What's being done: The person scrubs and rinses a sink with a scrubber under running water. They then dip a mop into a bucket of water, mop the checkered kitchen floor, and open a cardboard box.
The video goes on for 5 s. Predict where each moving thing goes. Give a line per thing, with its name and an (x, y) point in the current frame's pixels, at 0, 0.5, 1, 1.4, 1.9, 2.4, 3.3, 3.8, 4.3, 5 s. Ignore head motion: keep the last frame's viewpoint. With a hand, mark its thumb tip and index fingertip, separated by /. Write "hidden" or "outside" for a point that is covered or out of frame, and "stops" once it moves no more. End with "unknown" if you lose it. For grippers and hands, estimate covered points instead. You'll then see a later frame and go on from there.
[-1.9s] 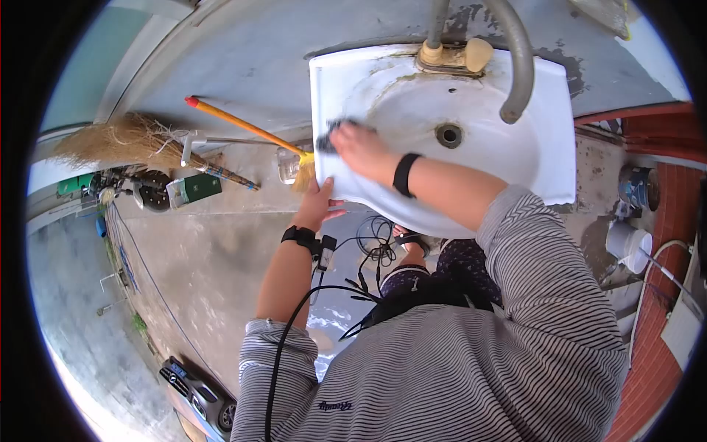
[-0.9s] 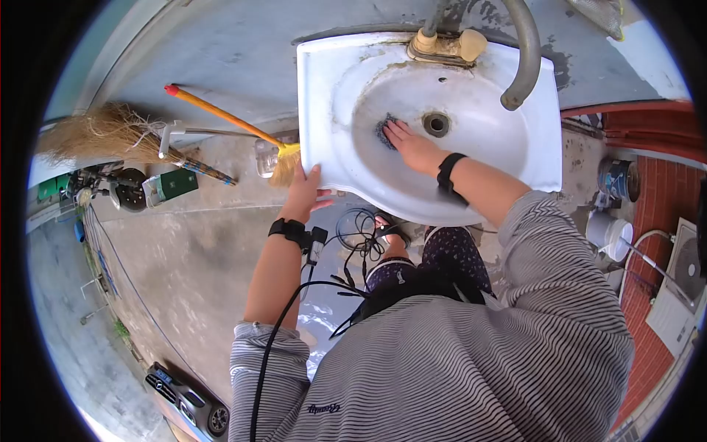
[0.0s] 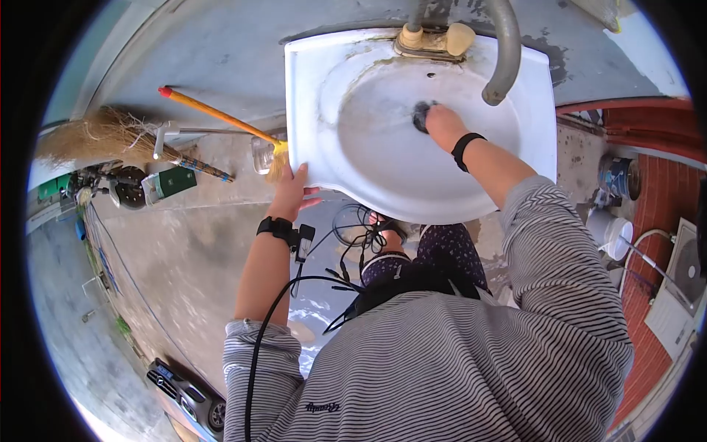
steel wool scrubber: (421, 116) (405, 122) (421, 106) (404, 162) (430, 126) (417, 135) (404, 111) (414, 102) (440, 96) (367, 70)
right hand: (435, 122)/(433, 118) (420, 132)/(418, 129) (432, 112)/(432, 112) (420, 163)/(421, 163) (441, 133)/(441, 133) (416, 125)/(419, 125) (417, 114)/(415, 113) (411, 103)/(413, 102) (452, 100)/(440, 87) (386, 81)/(365, 72)

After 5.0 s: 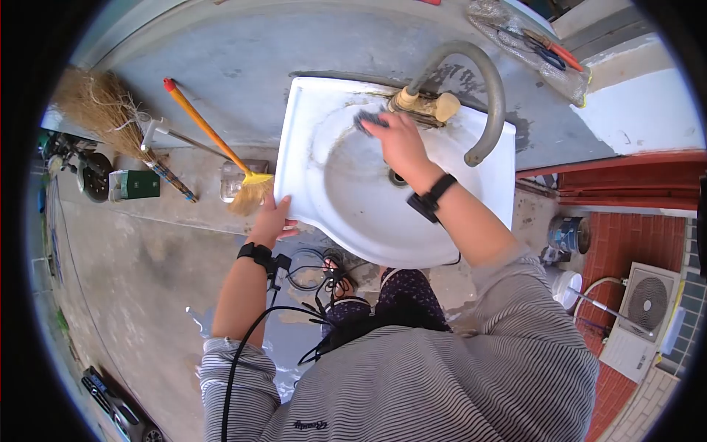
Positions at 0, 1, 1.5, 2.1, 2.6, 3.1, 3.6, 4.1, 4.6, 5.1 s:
steel wool scrubber: (369, 122) (318, 109) (297, 104) (379, 122) (460, 127) (461, 139) (463, 111) (463, 108) (484, 109) (426, 154)
right hand: (382, 134)/(367, 123) (372, 92)/(377, 89) (288, 119)/(278, 112) (395, 132)/(385, 116) (466, 128)/(470, 121) (472, 149)/(464, 136) (466, 117)/(461, 108) (465, 113)/(460, 104) (493, 110)/(483, 93) (431, 152)/(427, 136)

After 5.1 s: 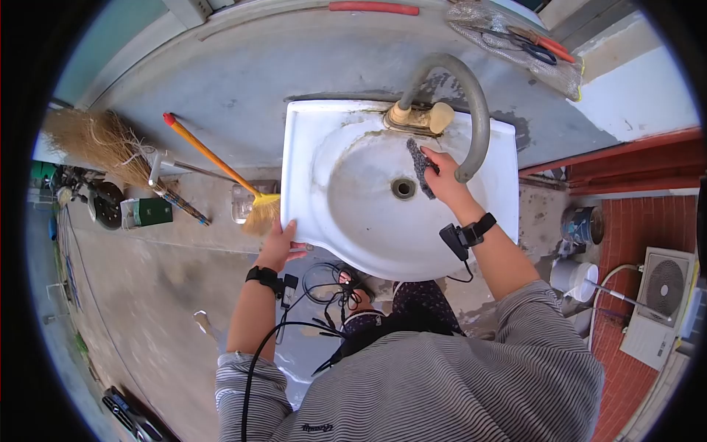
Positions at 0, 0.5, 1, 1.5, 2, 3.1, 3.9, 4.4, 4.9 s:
steel wool scrubber: (423, 168) (419, 108) (409, 136) (431, 109) (412, 119) (516, 60) (443, 69) (426, 75) (466, 173)
right hand: (428, 165)/(423, 149) (414, 123)/(416, 117) (407, 143)/(408, 141) (413, 123)/(412, 118) (412, 123)/(411, 119) (523, 66)/(524, 45) (456, 82)/(443, 65) (445, 80)/(434, 76) (461, 192)/(457, 169)

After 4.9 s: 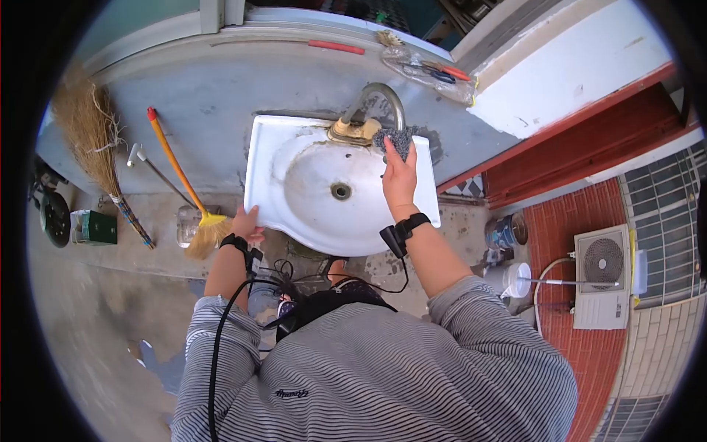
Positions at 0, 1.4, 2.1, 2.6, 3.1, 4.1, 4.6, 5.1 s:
steel wool scrubber: (393, 141) (378, 146) (370, 193) (375, 184) (380, 69) (374, 80) (395, 128) (420, 164)
right hand: (390, 155)/(387, 138) (380, 136)/(374, 136) (369, 187)/(366, 184) (377, 174)/(372, 168) (379, 75)/(377, 68) (383, 80)/(377, 76) (391, 145)/(386, 127) (419, 174)/(422, 159)

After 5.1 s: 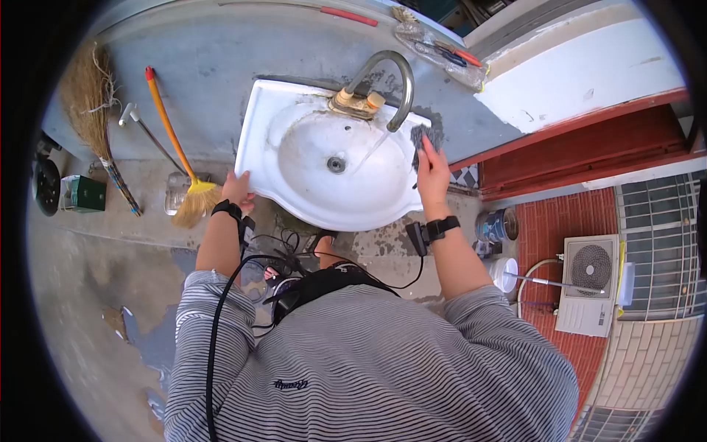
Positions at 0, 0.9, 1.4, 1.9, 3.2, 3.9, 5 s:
steel wool scrubber: (424, 140) (344, 160) (259, 124) (243, 104) (272, 145) (355, 165) (387, 164)
right hand: (422, 150)/(427, 135) (349, 146)/(345, 145) (269, 130)/(258, 123) (236, 109)/(237, 100) (280, 156)/(271, 144) (359, 161)/(354, 159) (391, 170)/(391, 167)

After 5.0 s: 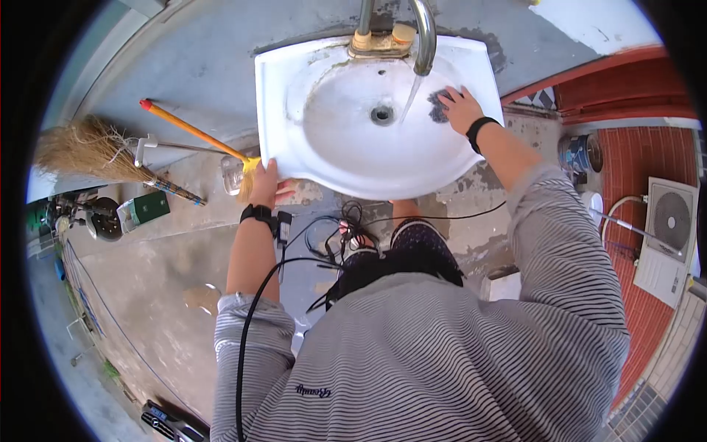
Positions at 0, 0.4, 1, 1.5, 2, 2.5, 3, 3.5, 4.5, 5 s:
steel wool scrubber: (441, 106) (399, 142) (433, 64) (426, 58) (419, 55) (418, 63) (427, 98) (430, 47) (400, 103) (465, 48)
right hand: (446, 113)/(446, 109) (416, 152)/(402, 144) (429, 69)/(420, 57) (440, 68)/(428, 56) (432, 64)/(418, 54) (434, 78)/(422, 65) (432, 89)/(416, 78) (445, 49)/(429, 39) (416, 108)/(405, 85) (459, 49)/(457, 47)

